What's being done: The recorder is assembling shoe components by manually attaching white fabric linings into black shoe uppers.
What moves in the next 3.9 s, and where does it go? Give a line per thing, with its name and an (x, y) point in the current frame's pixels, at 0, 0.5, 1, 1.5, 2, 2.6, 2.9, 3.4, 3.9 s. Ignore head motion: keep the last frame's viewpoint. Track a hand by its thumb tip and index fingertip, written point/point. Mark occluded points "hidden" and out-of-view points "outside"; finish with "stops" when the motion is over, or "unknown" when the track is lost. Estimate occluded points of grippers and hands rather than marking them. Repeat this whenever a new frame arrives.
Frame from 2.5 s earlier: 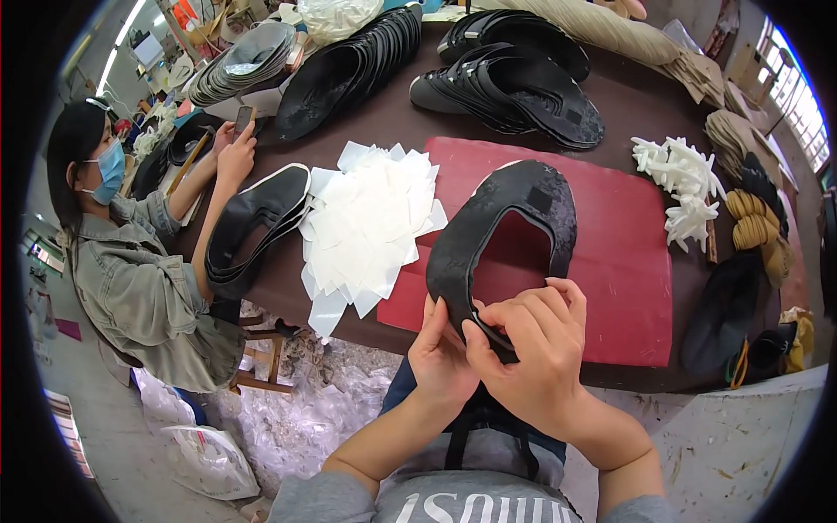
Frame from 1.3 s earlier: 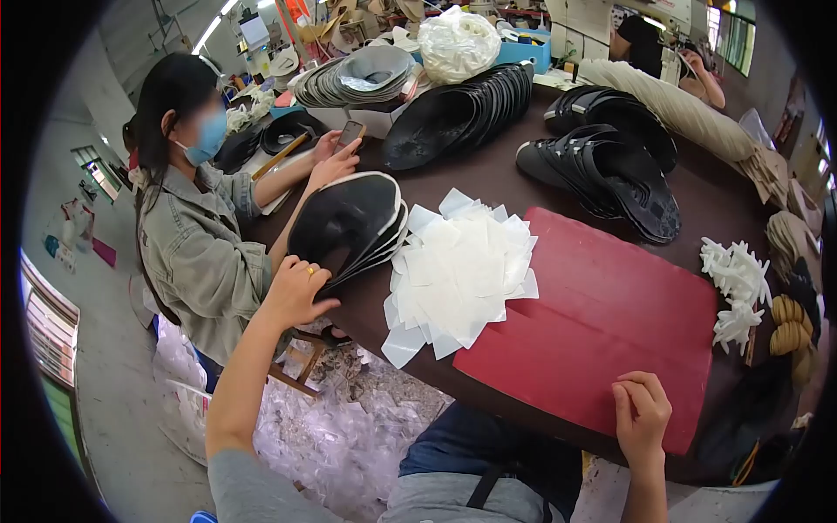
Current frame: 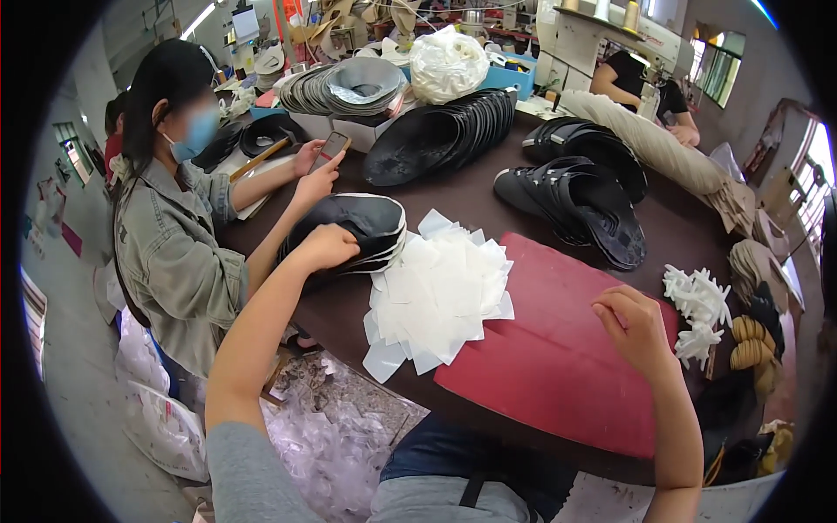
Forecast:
black lined shoe upper: (347, 225) (516, 362) (545, 345) (570, 344) (568, 340) (566, 341) (569, 340) stops
left hand: (357, 247)/(345, 243) (543, 262)/(544, 250) (524, 300)/(540, 270) (551, 291)/(561, 283) (548, 286)/(551, 283) (546, 284)/(548, 281) (550, 281)/(548, 278) (554, 279)/(552, 277) (544, 285)/(550, 277)
right hand: (603, 314)/(600, 305) (581, 354)/(579, 320) (569, 317)/(572, 287) (576, 299)/(576, 294) (574, 299)/(576, 294) (569, 293)/(570, 290) (570, 291)/(573, 288) (574, 286)/(576, 283) (571, 284)/(571, 280)

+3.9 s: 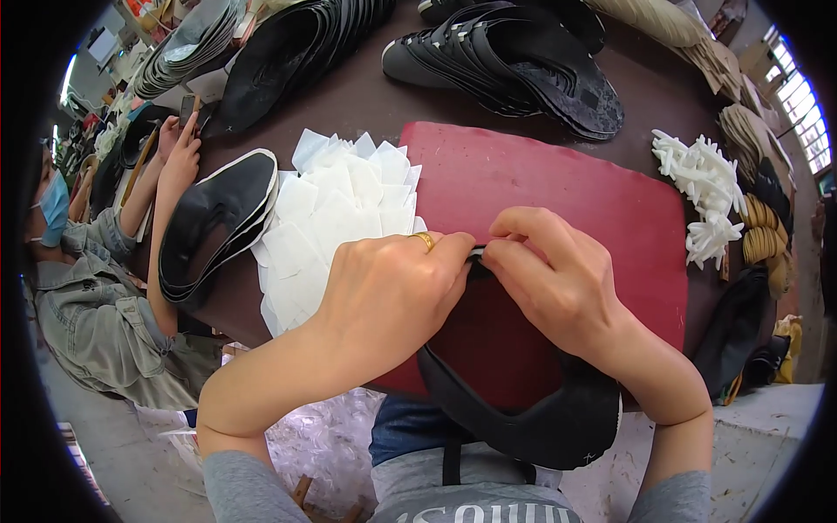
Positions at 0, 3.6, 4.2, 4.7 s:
black lined shoe upper: (521, 392) (209, 192) (206, 210) (206, 210)
black shoe upper with white toe: (547, 71) (547, 71) (577, 48) (670, 17)
left hand: (443, 267)/(451, 248) (156, 325)/(139, 306) (255, 218)/(258, 151) (521, 73)/(527, 42)
right hand: (503, 253)/(499, 250) (577, 369)/(583, 352) (603, 95)/(596, 81) unknown

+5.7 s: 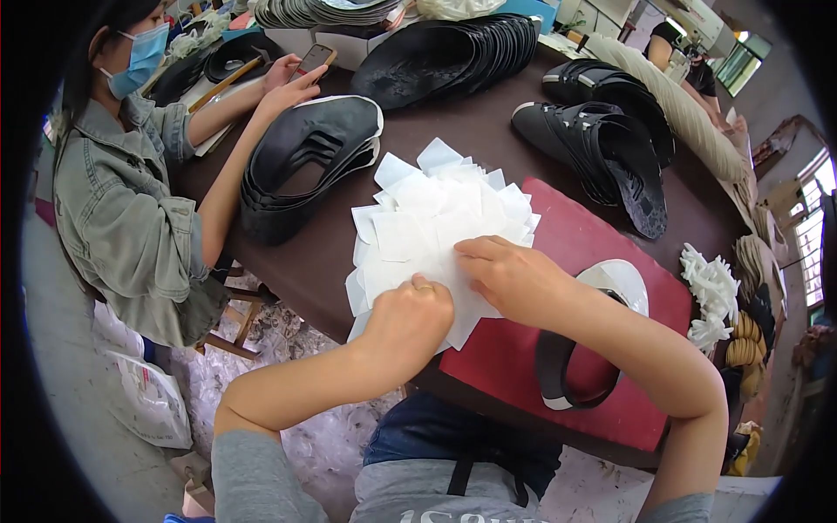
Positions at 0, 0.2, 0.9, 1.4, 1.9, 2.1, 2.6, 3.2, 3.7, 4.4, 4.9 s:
black shoe upper with white toe: (591, 329) (591, 329) (591, 329) (728, 368) (749, 360) (751, 354) (742, 370) (719, 362) (702, 361) (696, 373) (680, 376)
white fabric heel lining: (425, 255) (428, 268) (622, 383) (738, 441) (751, 409) (755, 396) (740, 430) (704, 409) (676, 413) (674, 393) (633, 418)
left hand: (422, 304)/(414, 290) (382, 274)/(382, 273) (506, 439)/(521, 419) (723, 443)/(748, 401) (741, 443)/(758, 410) (750, 434)/(758, 409) (747, 435)/(742, 425) (717, 440)/(719, 425) (698, 417)/(706, 388) (658, 433)/(676, 402) (668, 410)/(666, 384)
right hand: (480, 280)/(469, 267) (476, 289)/(459, 267) (664, 391)/(653, 394) (733, 449)/(747, 438) unknown

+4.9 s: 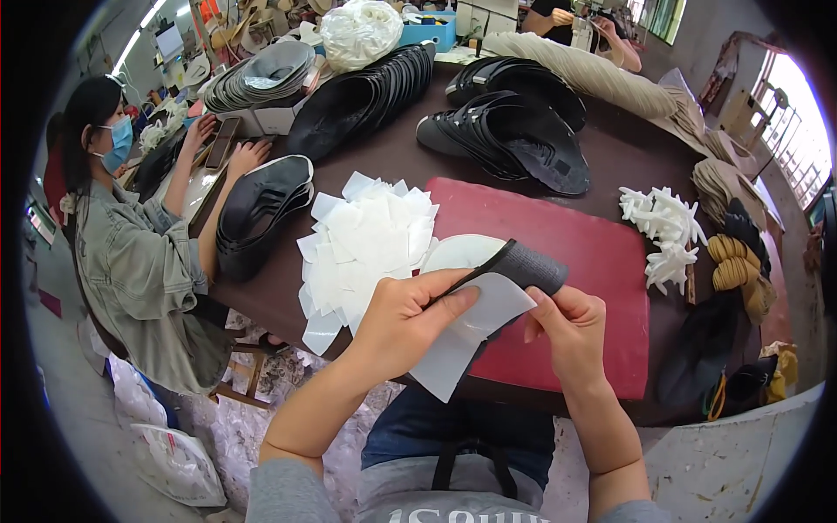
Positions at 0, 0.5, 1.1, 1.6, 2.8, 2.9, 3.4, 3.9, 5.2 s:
black shoe upper with white toe: (494, 272) (520, 258) (509, 286) (544, 314) (618, 233) (611, 234) (615, 262) (610, 264) (592, 267)
white fabric heel lining: (471, 327) (509, 287) hidden hidden (608, 255) (602, 263) (606, 297) (602, 302) (583, 307)
white foam strip: hidden hidden hidden hidden (671, 259) (659, 275) (611, 287) (605, 279) (597, 274)
left hand: (472, 300)/(475, 281) (445, 383)/(481, 379) (548, 293)/(556, 284) (552, 306)/(561, 297) (586, 264)/(606, 242) (577, 251)/(599, 230) (596, 276)/(605, 268) (596, 280)/(602, 273) (576, 312)/(582, 280)
right hand: (527, 296)/(519, 301) (567, 266)/(554, 257) (594, 312)/(586, 303) (608, 293)/(599, 291) (673, 261)/(672, 260) (666, 269)/(664, 264) (621, 289)/(629, 274) (611, 284)/(622, 274) (595, 294)/(594, 285)

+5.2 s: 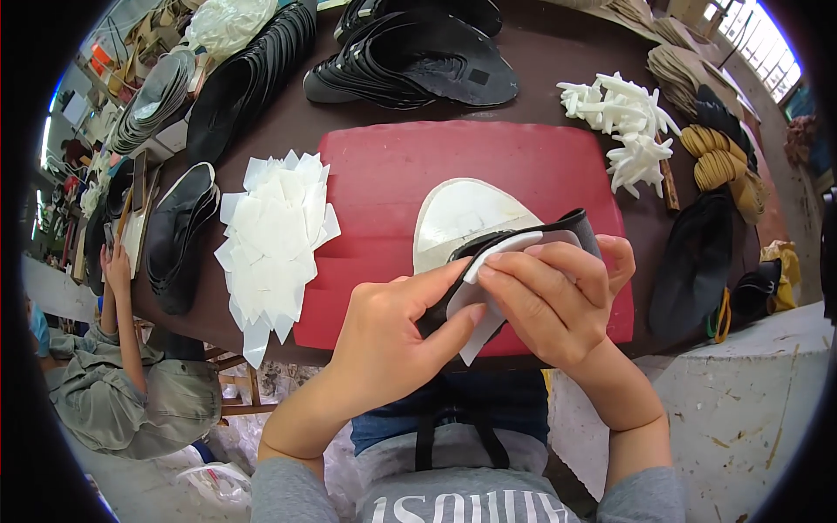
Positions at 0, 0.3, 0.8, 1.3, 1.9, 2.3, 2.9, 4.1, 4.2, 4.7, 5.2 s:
black shoe upper with white toe: (487, 238) (489, 242) (474, 236) (463, 225) (462, 248) (458, 236) (491, 288) (456, 231) stops
white fabric heel lining: (481, 307) (480, 311) (485, 291) (464, 243) (458, 246) (470, 246) (408, 286) (458, 144) stops
white foam strip: (497, 248) (499, 254) (503, 259) (549, 231) (547, 244) (570, 227) hidden hidden hidden hidden hidden
black shoe lining piece: hidden hidden hidden hidden hidden hidden hidden (713, 289) (724, 282) (493, 256) (472, 275)
left hand: (469, 319)/(473, 263) (468, 322)/(476, 267) (455, 284)/(465, 240) (476, 271)/(498, 267) (432, 293)/(457, 255) (467, 292)/(491, 266) (375, 291)/(418, 240) (701, 283)/(687, 272) (704, 256)/(693, 257) (452, 236)/(451, 222) (423, 272)/(411, 250)
right hand: (500, 282)/(488, 274) (499, 283)/(484, 275) (544, 250)/(548, 228) (604, 206)/(595, 181) (572, 188)/(543, 188) (641, 293)/(612, 251) (572, 308)/(557, 301) (718, 317)/(718, 322) (741, 305)/(739, 309) (577, 247)/(582, 226) (524, 289)/(527, 266)

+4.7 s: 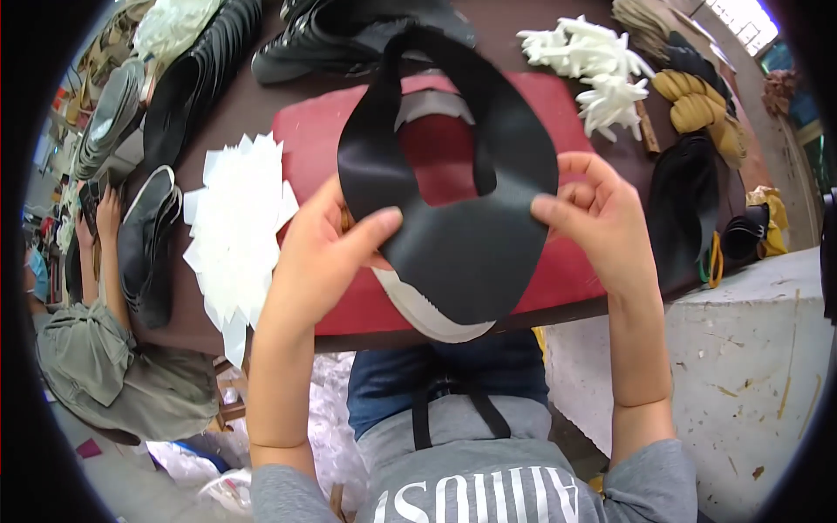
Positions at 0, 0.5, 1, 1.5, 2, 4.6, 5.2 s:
black shoe upper with white toe: (438, 209) (438, 209) (438, 209) (438, 209) (421, 228) (459, 137) (535, 115)
black shoe lining piece: (451, 216) (436, 242) (441, 245) (445, 240) (438, 252) (475, 138) (570, 153)
left hand: (397, 199)/(397, 184) (381, 246)/(366, 224) (387, 247)/(363, 239) (483, 319)/(484, 266) (505, 292)/(502, 242) (519, 188)/(512, 160) (544, 161)/(538, 162)
right hand: (552, 195)/(555, 171) (498, 250)/(498, 225) (505, 253)/(505, 230) (524, 223)/(520, 196) (513, 184)/(501, 155) (550, 143)/(544, 124) (574, 149)/(590, 154)

